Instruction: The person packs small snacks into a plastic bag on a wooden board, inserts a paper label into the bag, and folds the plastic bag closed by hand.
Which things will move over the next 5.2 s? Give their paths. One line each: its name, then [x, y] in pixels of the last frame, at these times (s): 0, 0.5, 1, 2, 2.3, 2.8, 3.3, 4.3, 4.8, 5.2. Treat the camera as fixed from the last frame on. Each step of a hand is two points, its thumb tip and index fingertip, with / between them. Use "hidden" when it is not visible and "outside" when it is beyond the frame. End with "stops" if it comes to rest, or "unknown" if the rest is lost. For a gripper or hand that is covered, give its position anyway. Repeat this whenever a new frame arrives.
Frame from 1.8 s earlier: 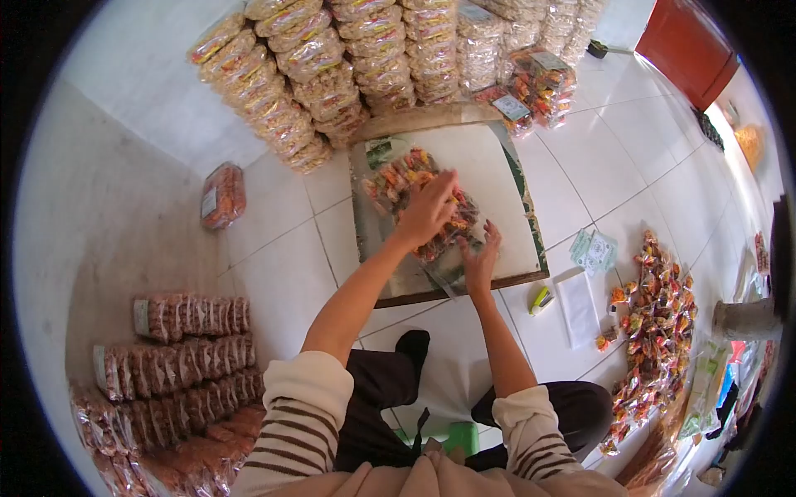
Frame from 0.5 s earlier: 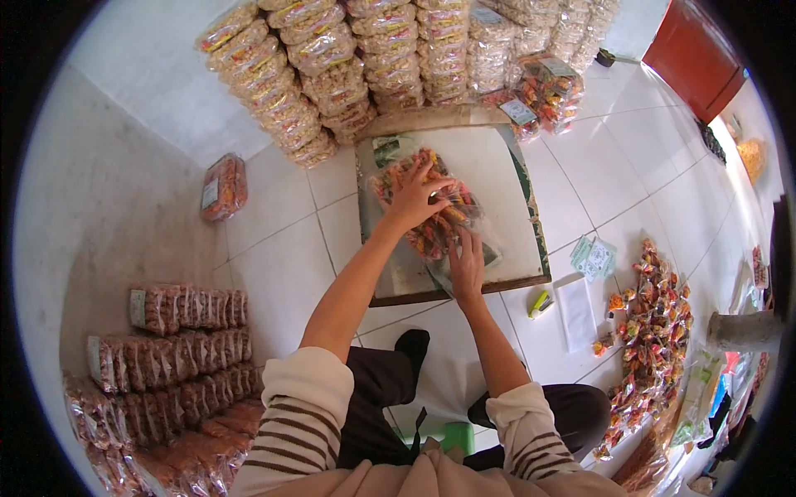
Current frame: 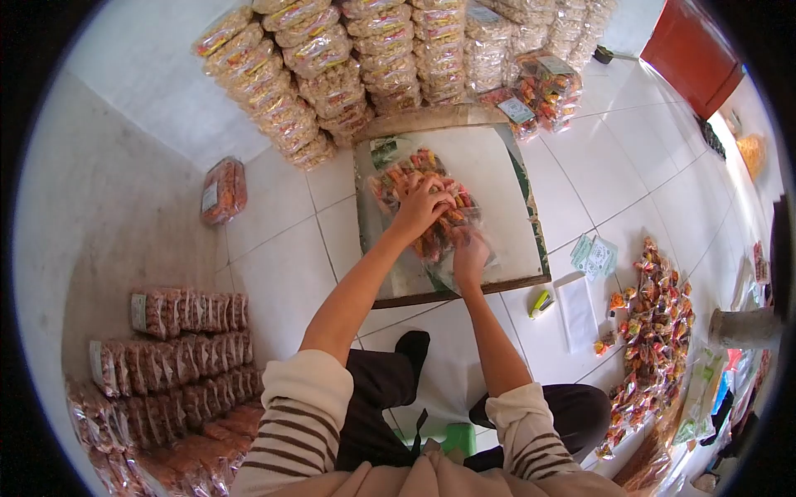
clear plastic bag of colorful snacks: [427, 209] [423, 202] [425, 208] [429, 221] [429, 222] [429, 215] [428, 214] [407, 212] [403, 227] [413, 229]
left hand: [450, 208]/[450, 207] [482, 214]/[482, 207] [493, 238]/[490, 235] [467, 220]/[473, 195] [458, 222]/[466, 198] [462, 231]/[472, 204] [395, 264]/[393, 255] [407, 273]/[409, 275] [412, 290]/[406, 290] [396, 283]/[389, 269]
right hand: [459, 233]/[459, 232] [465, 230]/[481, 211] [464, 241]/[467, 226] [466, 252]/[470, 241] [450, 270]/[460, 252] [434, 262]/[444, 243] [426, 287]/[436, 270] [405, 259]/[411, 257] [424, 263]/[426, 259] [461, 291]/[456, 288]

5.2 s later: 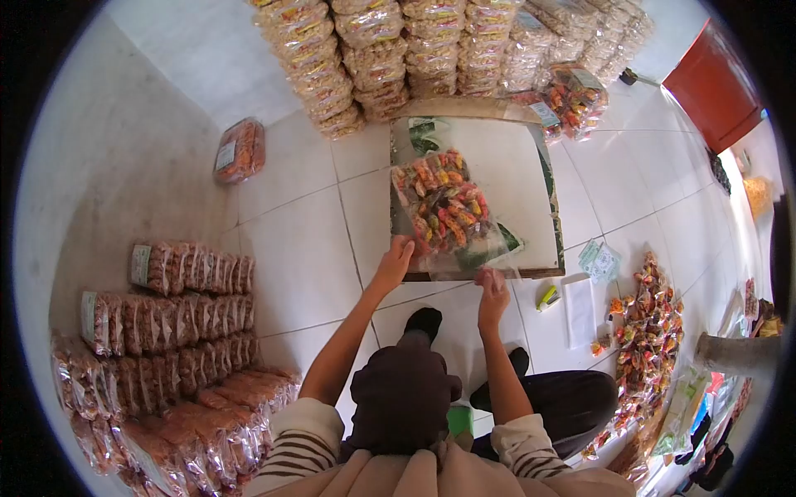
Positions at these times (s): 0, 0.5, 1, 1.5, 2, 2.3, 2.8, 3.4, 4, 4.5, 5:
clear plastic bag of colorful snacks: [444, 207] [466, 199] [487, 190] stops
pale green paper label: [602, 260] [602, 260] [602, 260] [602, 260] [602, 260] [602, 260] [605, 268] [638, 269] [615, 303] [493, 313] [507, 306]
left hand: [426, 257]/[418, 243] [463, 216]/[431, 185] [486, 214]/[460, 173] [606, 354]/[605, 330] [585, 317]/[584, 305] [591, 273]/[593, 265] [599, 270]/[596, 257] [632, 272]/[644, 248] [608, 281]/[619, 255] [464, 292]/[473, 252] [467, 286]/[468, 252]
right hand: [487, 272]/[482, 269] [471, 251]/[477, 239] [485, 255]/[490, 241] [621, 358]/[619, 349] [607, 351]/[606, 347] [606, 290]/[607, 288] [609, 276]/[609, 282] [639, 282]/[642, 283] [621, 311]/[623, 300] [493, 325]/[499, 311] [508, 317]/[513, 309]

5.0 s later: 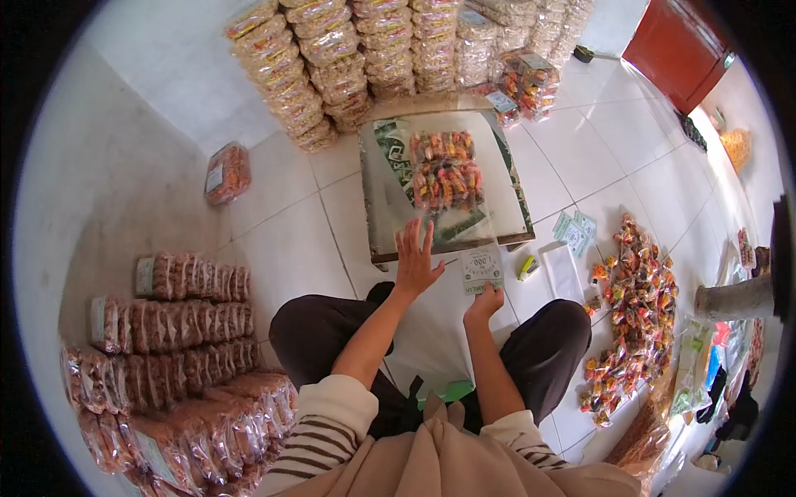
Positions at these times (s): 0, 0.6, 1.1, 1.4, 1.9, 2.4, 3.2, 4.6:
pale green paper label: [480, 270] [469, 259] [461, 208] [462, 206] [457, 196] [453, 182] stops
left hand: [440, 256]/[433, 222] [444, 249]/[445, 226] [438, 219]/[437, 200] [440, 204]/[439, 188] [437, 188]/[434, 170] [437, 193]/[440, 175] [614, 299]/[626, 286] [640, 289]/[637, 278]
right hand: [485, 282]/[489, 275] [473, 273]/[477, 264] [464, 222]/[467, 215] [465, 254]/[473, 235] [446, 234]/[452, 201] [438, 220]/[448, 186] [611, 322]/[609, 314] [640, 297]/[635, 296]

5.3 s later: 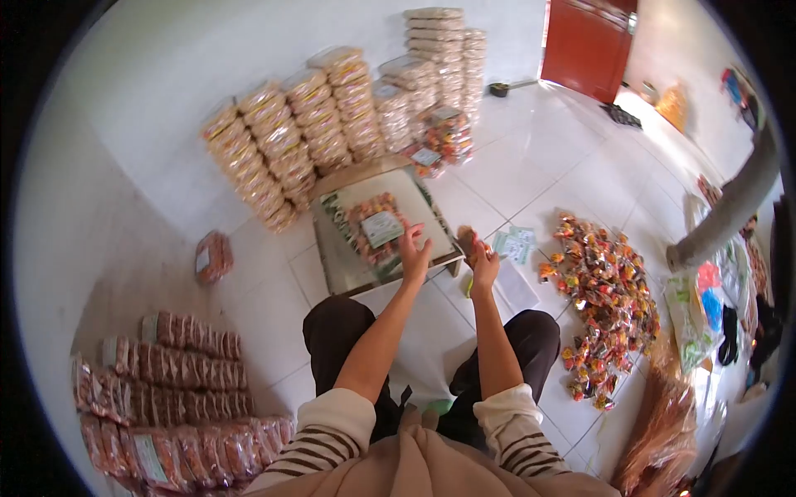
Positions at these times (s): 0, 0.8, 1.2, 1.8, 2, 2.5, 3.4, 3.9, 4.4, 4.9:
clear plastic bag of colorful snacks: [378, 229] [379, 230] [379, 230] [373, 212] [377, 227] [385, 231] [384, 233] [379, 230] [386, 231] [384, 226]
small wrapped snack packet: [468, 242] [389, 258] [389, 254] hidden hidden hidden hidden hidden hidden hidden
left hand: [432, 242]/[421, 226] [375, 266]/[365, 257] [369, 256]/[373, 262] [330, 167]/[331, 178] [328, 177]/[337, 186] [368, 239]/[364, 217] [365, 237]/[363, 212] [369, 230]/[360, 202] [368, 201]/[363, 198] [349, 186]/[357, 192]
right hand: [481, 240]/[477, 243] [401, 257]/[403, 257] [396, 263]/[402, 259] [389, 183]/[388, 181] [381, 181]/[382, 181] [377, 184]/[374, 183] [378, 212]/[373, 204] [397, 150]/[393, 133] [388, 192]/[389, 197] [395, 178]/[396, 184]

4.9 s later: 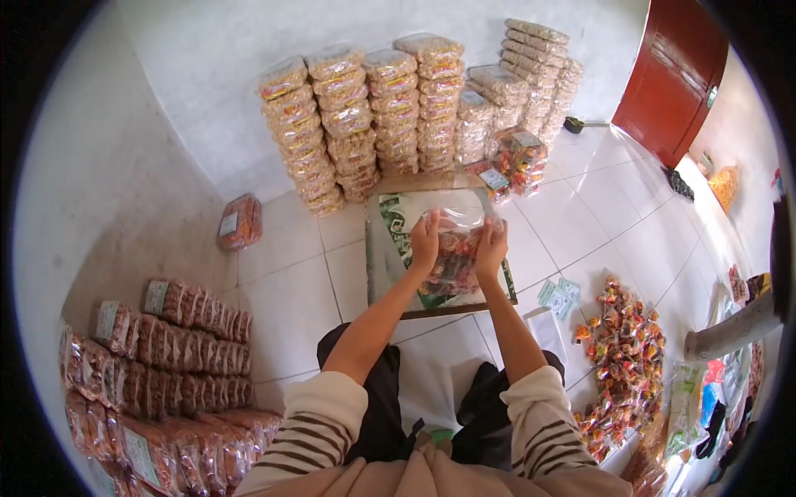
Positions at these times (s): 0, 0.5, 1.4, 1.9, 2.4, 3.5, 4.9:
left hand: [434, 211]/[439, 218] [455, 208]/[449, 193] [443, 211]/[441, 211] [454, 231]/[448, 217] [475, 232]/[472, 226] [482, 249]/[477, 244] [493, 215]/[489, 214]
right hand: [489, 218]/[486, 223] [503, 202]/[496, 208] [464, 219]/[469, 207] [469, 227]/[469, 227] [503, 228]/[503, 223] [491, 236]/[489, 226] [495, 244]/[496, 239]

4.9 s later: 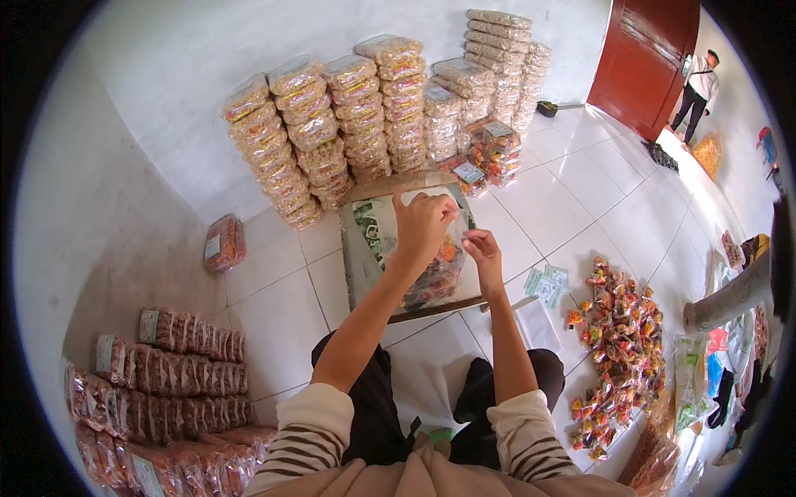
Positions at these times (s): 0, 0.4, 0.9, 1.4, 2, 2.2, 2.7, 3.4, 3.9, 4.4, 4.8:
clear plastic bag of colorful snacks: [434, 270] [434, 269] [437, 270] [436, 270] [432, 272] [432, 271] [422, 267] [432, 269] [429, 269] [427, 264] [418, 267]
left hand: [456, 213]/[452, 212] [457, 217]/[454, 203] [463, 229]/[446, 207] [458, 220]/[448, 216] [456, 220]/[455, 220] [457, 218]/[455, 218] [361, 235]/[345, 232] [412, 255]/[398, 241] [409, 236]/[410, 235] [400, 222]/[398, 218] [404, 223]/[394, 225]
right hand: [464, 241]/[465, 236] [460, 243]/[460, 238] [461, 240]/[463, 233] [456, 241]/[457, 237] [454, 242]/[450, 239] [454, 239]/[450, 239] [457, 229]/[451, 232] [460, 233]/[455, 237] [459, 232]/[455, 237] [453, 226]/[450, 231] [461, 224]/[457, 230]

